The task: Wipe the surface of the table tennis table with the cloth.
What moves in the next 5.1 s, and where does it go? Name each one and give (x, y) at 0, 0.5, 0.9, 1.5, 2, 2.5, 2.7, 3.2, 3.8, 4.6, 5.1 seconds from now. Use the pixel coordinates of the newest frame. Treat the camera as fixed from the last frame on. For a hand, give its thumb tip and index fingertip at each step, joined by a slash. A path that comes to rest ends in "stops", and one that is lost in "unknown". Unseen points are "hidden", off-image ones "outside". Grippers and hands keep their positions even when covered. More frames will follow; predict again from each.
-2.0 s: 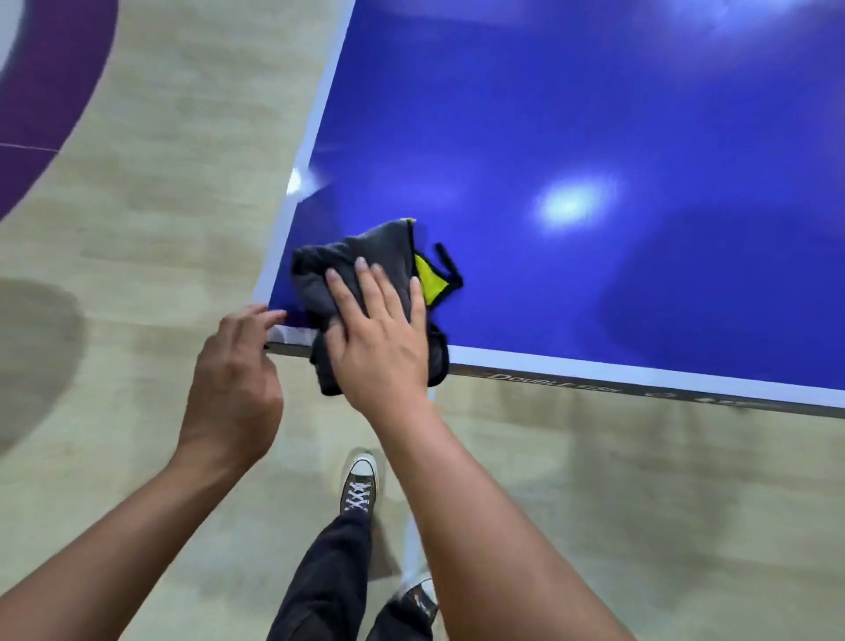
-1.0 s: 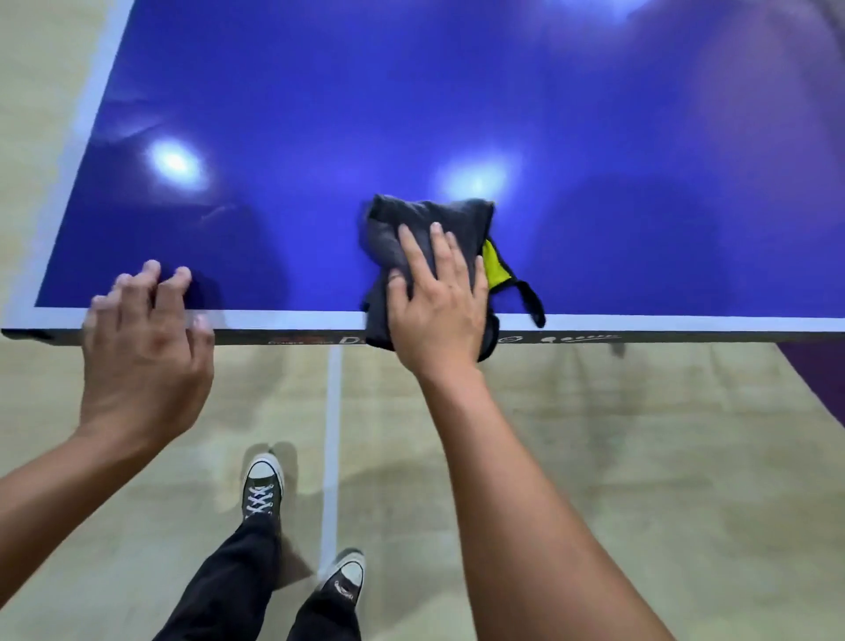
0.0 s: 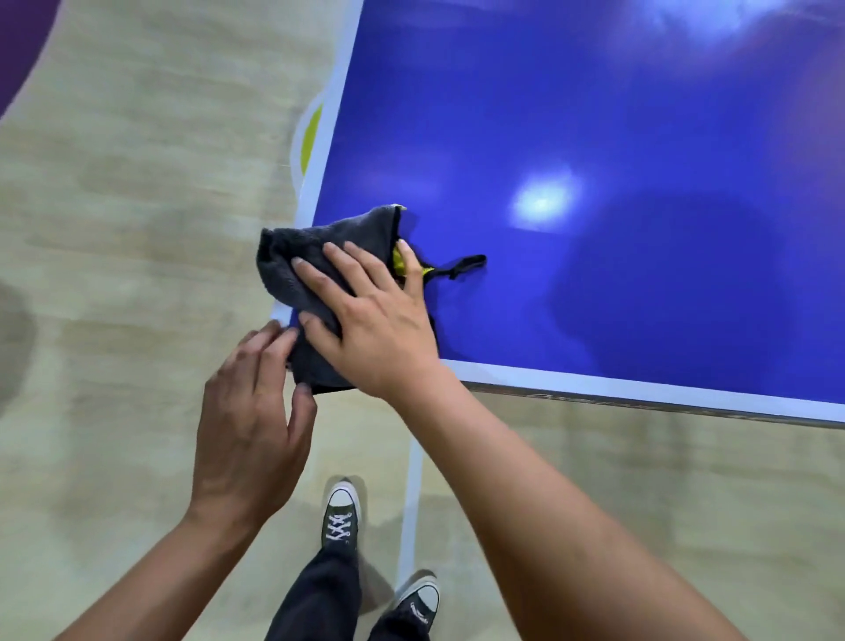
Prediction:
dark gray and yellow cloth: (346, 288) (503, 282) (782, 333) (425, 189) (391, 181) (695, 186) (778, 204) (667, 141) (408, 96) (761, 96) (729, 52)
left hand: (297, 385)/(286, 330) (429, 393)/(425, 332) (514, 394)/(502, 352) (318, 298)/(316, 259) (366, 250)/(350, 219) (532, 240)/(514, 216) (557, 242)/(533, 213) (412, 194)/(389, 167) (405, 176)/(387, 149) (634, 104)/(618, 88) (618, 88)/(601, 68)
right hand: (314, 310)/(313, 263) (477, 281)/(486, 238) (763, 320)/(788, 297) (388, 196)/(393, 148) (367, 185)/(366, 141) (669, 185)/(682, 152) (752, 196)/(769, 170) (644, 127)/(664, 108) (391, 102)/(386, 66) (741, 87)/(759, 66) (711, 45)/(716, 22)

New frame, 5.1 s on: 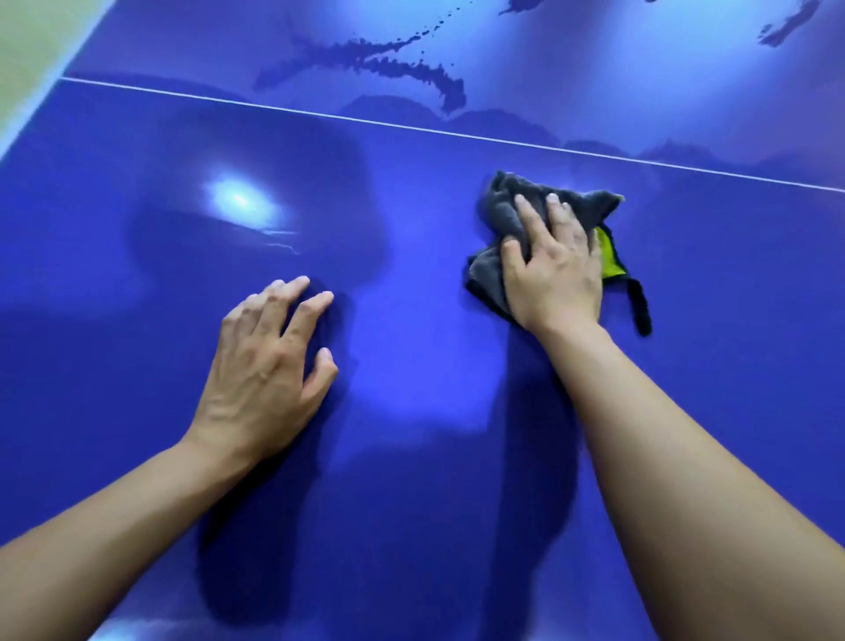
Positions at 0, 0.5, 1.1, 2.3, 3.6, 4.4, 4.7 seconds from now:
dark gray and yellow cloth: (544, 244) (380, 191) (35, 161) (255, 184) (7, 578) outside outside
left hand: (320, 347)/(317, 298) (116, 314)/(110, 267) outside (127, 334)/(137, 290) outside outside outside
right hand: (513, 239)/(527, 199) (344, 189)/(366, 150) outside (213, 185)/(221, 140) outside outside outside

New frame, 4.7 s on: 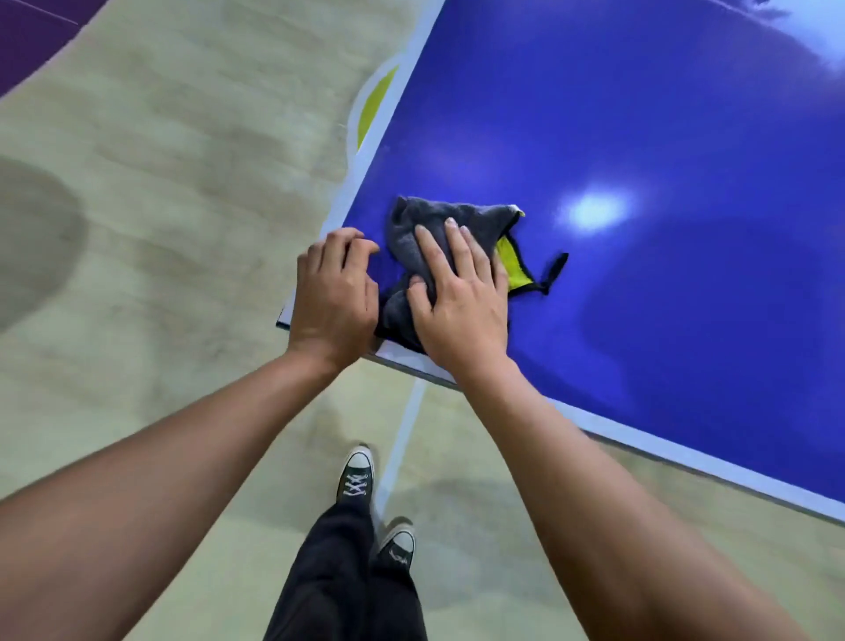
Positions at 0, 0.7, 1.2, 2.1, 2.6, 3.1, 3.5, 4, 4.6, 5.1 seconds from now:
dark gray and yellow cloth: (449, 267) (478, 390) (381, 349) outside outside outside outside outside outside outside
left hand: (360, 279)/(367, 259) (329, 465)/(334, 432) (164, 445)/(203, 392) outside outside outside outside outside outside outside
right hand: (420, 279)/(427, 233) (506, 427)/(478, 384) (425, 401)/(409, 338) outside outside outside outside outside outside outside

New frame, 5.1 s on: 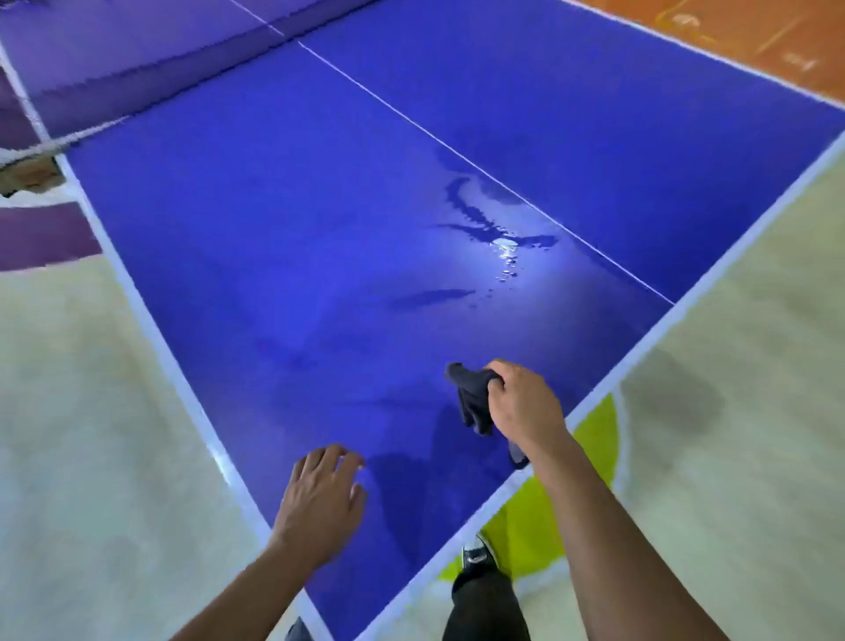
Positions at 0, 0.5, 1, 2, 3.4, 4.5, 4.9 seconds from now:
dark gray and yellow cloth: (477, 399) (429, 512) (431, 510) (444, 492) (582, 361) (326, 514) (432, 406)
left hand: (354, 493)/(358, 479) (320, 492)/(341, 457) (320, 496)/(346, 457) (345, 446)/(363, 430) (480, 352)/(501, 332) (286, 439)/(313, 419) (371, 339)/(389, 324)
right hand: (498, 384)/(488, 380) (392, 509)/(430, 480) (404, 502)/(442, 472) (425, 475)/(457, 457) (561, 360)/(582, 344) (303, 502)/(327, 476) (409, 393)/(434, 374)

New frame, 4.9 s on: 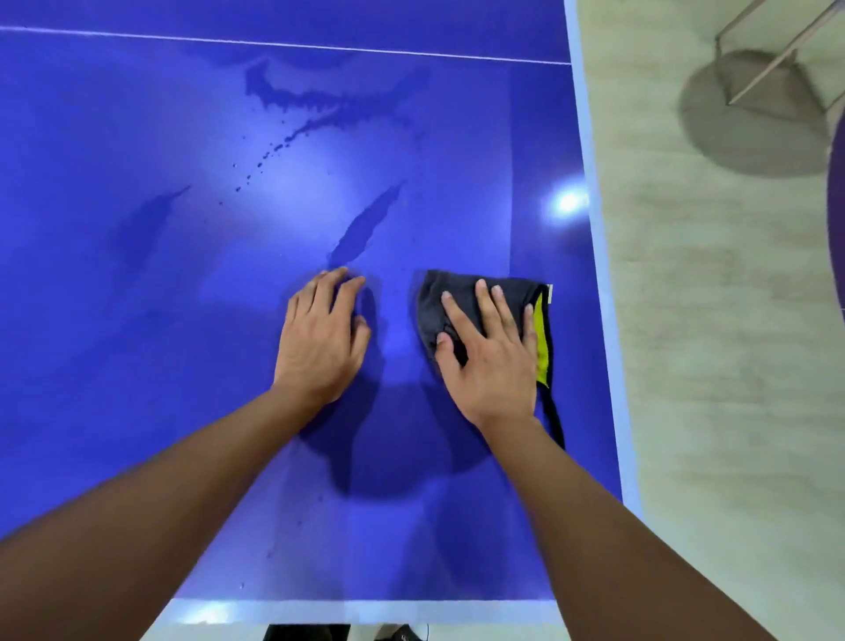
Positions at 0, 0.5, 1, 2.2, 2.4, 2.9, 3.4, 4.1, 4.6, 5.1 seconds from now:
dark gray and yellow cloth: (483, 324) (505, 108) (502, 78) (383, 544) (366, 472) (398, 195) (423, 53) (342, 163) (292, 427) (257, 527)
left hand: (353, 320)/(353, 288) (365, 168)/(364, 143) (364, 167)/(365, 145) (261, 450)/(265, 410) (259, 409)/(259, 395) (285, 192)/(288, 165) (288, 186)/(289, 155) (259, 186)/(265, 162) (178, 400)/(197, 365) (166, 425)/(188, 384)
right hand: (448, 335)/(453, 295) (481, 112)/(484, 89) (477, 81)/(482, 57) (346, 566)/(336, 514) (340, 498)/(327, 454) (372, 206)/(369, 177) (400, 55)/(401, 32) (315, 173)/(308, 146) (256, 448)/(255, 402) (219, 551)/(212, 501)

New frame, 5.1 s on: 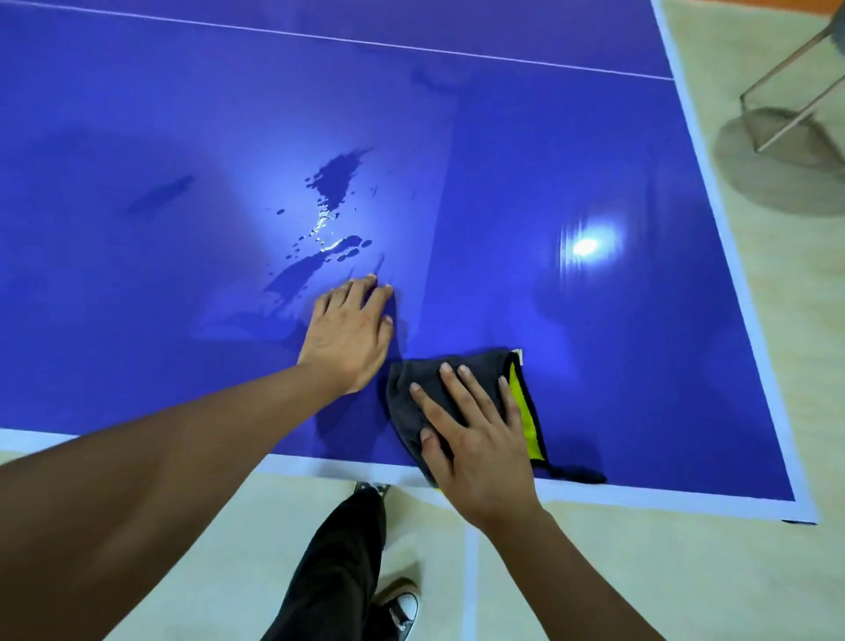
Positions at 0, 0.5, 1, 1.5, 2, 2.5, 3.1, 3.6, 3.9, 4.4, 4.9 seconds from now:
dark gray and yellow cloth: (463, 407) (449, 243) (457, 82) (453, 58) (382, 174) (312, 416) (312, 253) (367, 86) (376, 47) (328, 102) (250, 295)
left hand: (384, 317)/(383, 297) (335, 189)/(338, 178) (334, 119)/(338, 101) (330, 119)/(337, 101) (291, 171)/(295, 142) (211, 315)/(224, 277) (241, 209)/(252, 202) (270, 119)/(279, 106) (269, 119)/(280, 104) (259, 111)/(270, 104) (143, 300)/(167, 275)
right hand: (430, 426)/(422, 384) (424, 252)/(420, 223) (436, 84)/(436, 68) (432, 57)/(432, 43) (357, 181)/(354, 160) (277, 430)/(282, 389) (289, 263)/(284, 236) (349, 90)/(349, 73) (358, 46)/(360, 33) (307, 105)/(306, 89) (219, 310)/(220, 279)

